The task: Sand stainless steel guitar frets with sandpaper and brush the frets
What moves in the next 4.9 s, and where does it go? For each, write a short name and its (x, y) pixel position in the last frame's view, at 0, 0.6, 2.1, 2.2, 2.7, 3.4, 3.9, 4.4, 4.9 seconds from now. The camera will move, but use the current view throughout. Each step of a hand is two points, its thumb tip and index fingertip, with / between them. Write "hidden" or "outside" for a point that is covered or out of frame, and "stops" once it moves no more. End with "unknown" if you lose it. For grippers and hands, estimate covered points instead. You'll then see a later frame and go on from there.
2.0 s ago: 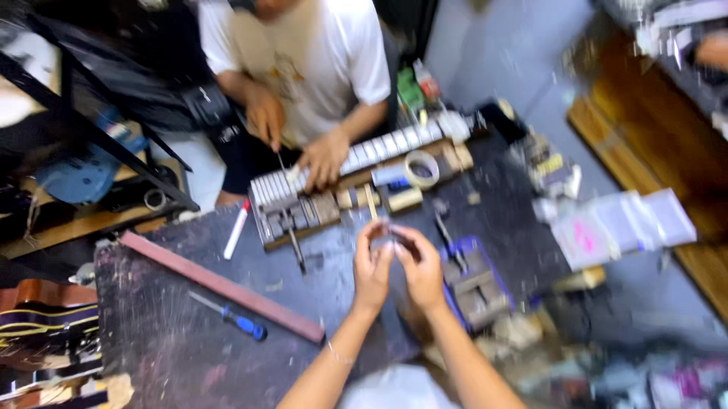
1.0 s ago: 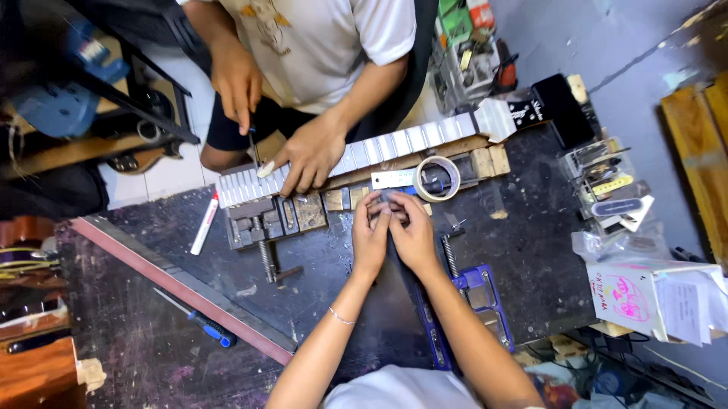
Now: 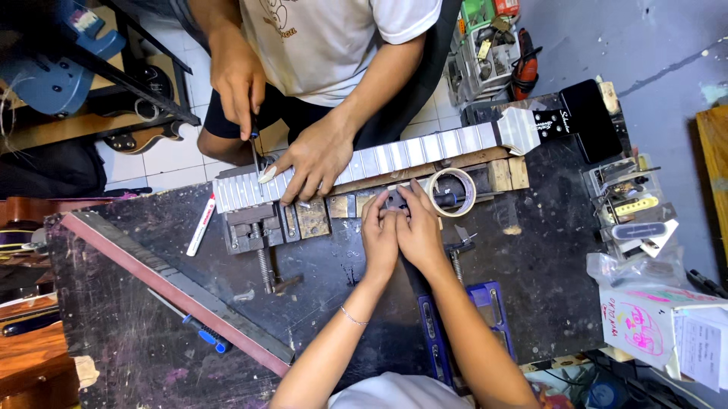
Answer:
small silver metal fret gauge: (395, 199) (394, 211) (409, 235) (410, 235) (415, 237) (431, 255) (435, 259) (438, 264) (442, 263)
left hand: (392, 213)/(388, 192) (391, 228)/(392, 206) (404, 247)/(402, 233) (406, 247)/(404, 232) (412, 249)/(411, 235) (435, 271)/(428, 252) (442, 272)/(436, 258) (452, 276)/(442, 262) (455, 275)/(445, 262)
right hand: (402, 212)/(399, 187) (392, 219)/(388, 191) (408, 238)/(401, 232) (409, 238)/(402, 232) (415, 241)/(407, 238) (434, 259)/(424, 255) (438, 261)/(427, 260) (441, 265)/(433, 266) (446, 265)/(437, 264)

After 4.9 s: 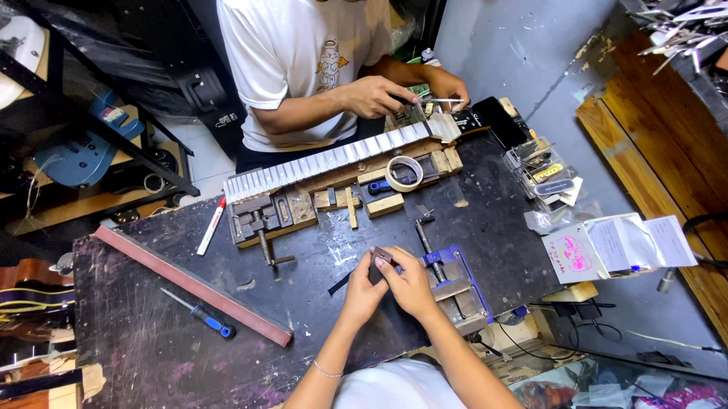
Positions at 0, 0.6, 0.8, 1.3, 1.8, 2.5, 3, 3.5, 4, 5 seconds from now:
small silver metal fret gauge: (380, 257) (383, 258) (385, 255) (393, 214) (389, 209) (395, 227) (410, 259) (418, 267) (424, 270) (431, 265)
left hand: (392, 271)/(387, 258) (398, 270)/(389, 258) (401, 265)/(389, 247) (368, 198)/(357, 190) (384, 198)/(373, 185) (399, 232)/(391, 216) (410, 266)/(393, 251) (413, 272)/(393, 251) (417, 275)/(397, 254) (425, 274)/(417, 259)
right hand: (378, 258)/(370, 256) (379, 261)/(373, 255) (384, 255)/(378, 248) (399, 207)/(398, 194) (393, 196)/(393, 185) (402, 216)/(401, 206) (408, 268)/(400, 246) (415, 278)/(409, 251) (426, 273)/(419, 251) (431, 267)/(429, 254)

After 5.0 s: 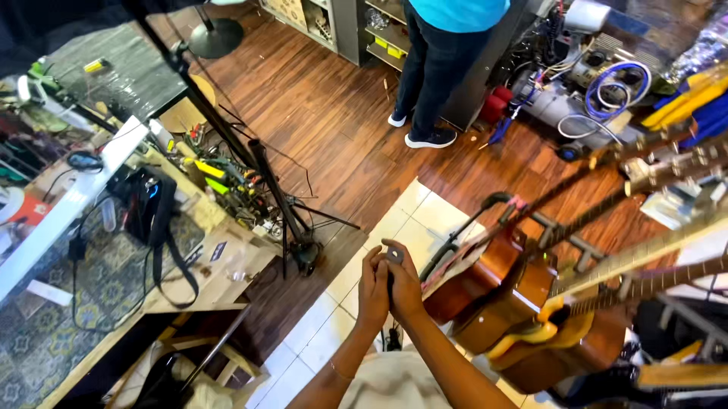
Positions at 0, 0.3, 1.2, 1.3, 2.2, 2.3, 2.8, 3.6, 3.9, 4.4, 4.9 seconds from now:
small silver metal fret gauge: (392, 256) (400, 255) (410, 257) (406, 257) (418, 266) (422, 258) (415, 238) (405, 175) (406, 177) (394, 178) outside
gray padded swivel chair: hidden hidden outside outside outside outside outside outside outside (276, 376) (249, 357)
left hand: (382, 263)/(380, 247) (387, 261)/(389, 252) (405, 267)/(393, 246) (406, 265)/(393, 247) (418, 272)/(400, 241) (420, 265)/(403, 232) (410, 236)/(402, 209) (390, 185)/(385, 164) (390, 187)/(382, 162) (303, 266)/(287, 256) (421, 224)/(410, 202)
right hand: (392, 258)/(394, 245) (396, 261)/(399, 250) (395, 246)/(403, 240) (394, 244)/(399, 241) (417, 251)/(417, 238) (425, 245)/(420, 230) (431, 227)/(423, 217) (407, 178)/(398, 156) (409, 179)/(404, 160) (408, 179)/(404, 160) (438, 262)/(428, 219)

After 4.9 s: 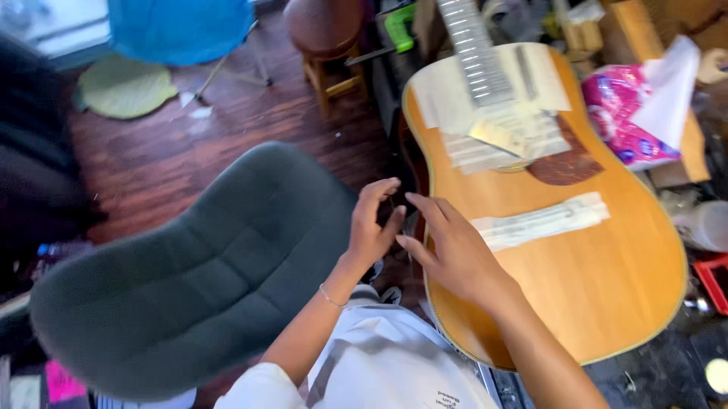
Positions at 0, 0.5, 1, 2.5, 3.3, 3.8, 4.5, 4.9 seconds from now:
gray padded swivel chair: (199, 278) (199, 278) (199, 278) (420, 251) (402, 254) (405, 275) (406, 297) (407, 306)
left hand: (401, 202)/(394, 177) (424, 199)/(422, 172) (425, 176)/(426, 145) (319, 246)/(318, 196) (285, 302)/(255, 251) (299, 343)/(260, 307) (305, 380)/(261, 357) (307, 397)/(281, 383)
right hand: (404, 236)/(405, 194) (401, 239)/(417, 192) (432, 184)/(439, 160) (501, 221)/(523, 219) (478, 184)/(510, 172) (470, 184)/(501, 166) (457, 192)/(480, 170) (458, 187)/(483, 165)

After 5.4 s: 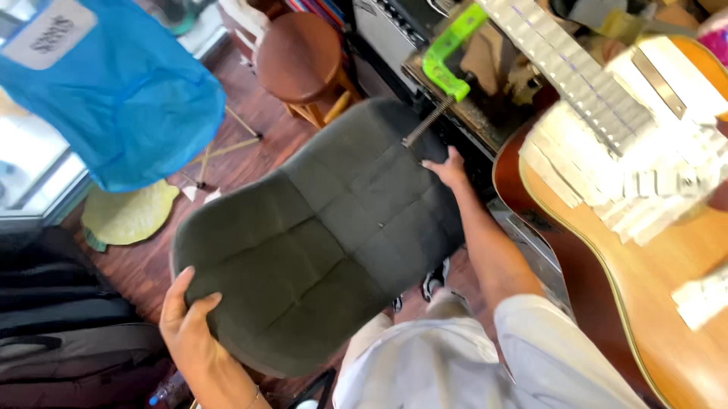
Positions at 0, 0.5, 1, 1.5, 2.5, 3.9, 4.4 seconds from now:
gray padded swivel chair: (323, 233) (314, 232) (213, 368) stops
left hand: (216, 294)/(193, 269) (216, 286)/(165, 261) (397, 243)/(360, 187) (423, 259)/(374, 188) (424, 231)/(403, 168) (308, 140)/(313, 96) (273, 92)/(280, 59)
right hand: (423, 161)/(451, 146) (405, 163)/(429, 136) (363, 218)/(372, 173) (378, 217)/(396, 167) (385, 203)/(405, 154) (294, 129)/(321, 85) (280, 107)/(301, 74)

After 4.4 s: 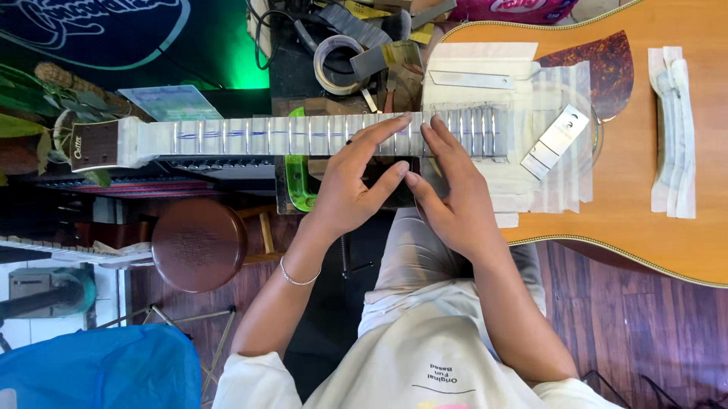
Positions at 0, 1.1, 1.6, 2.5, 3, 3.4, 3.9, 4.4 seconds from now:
left hand: (406, 164)/(406, 120) (399, 125)/(406, 94) (388, 96)/(395, 65) (384, 99)/(391, 74) (385, 103)/(393, 79) (346, 96)/(348, 60) (348, 157)/(334, 78) (338, 171)/(335, 81)
right hand: (408, 175)/(422, 125) (403, 157)/(419, 116) (399, 150)/(420, 106) (404, 162)/(421, 119) (401, 160)/(418, 117) (397, 158)/(413, 118) (396, 166)/(405, 125) (396, 165)/(410, 126)

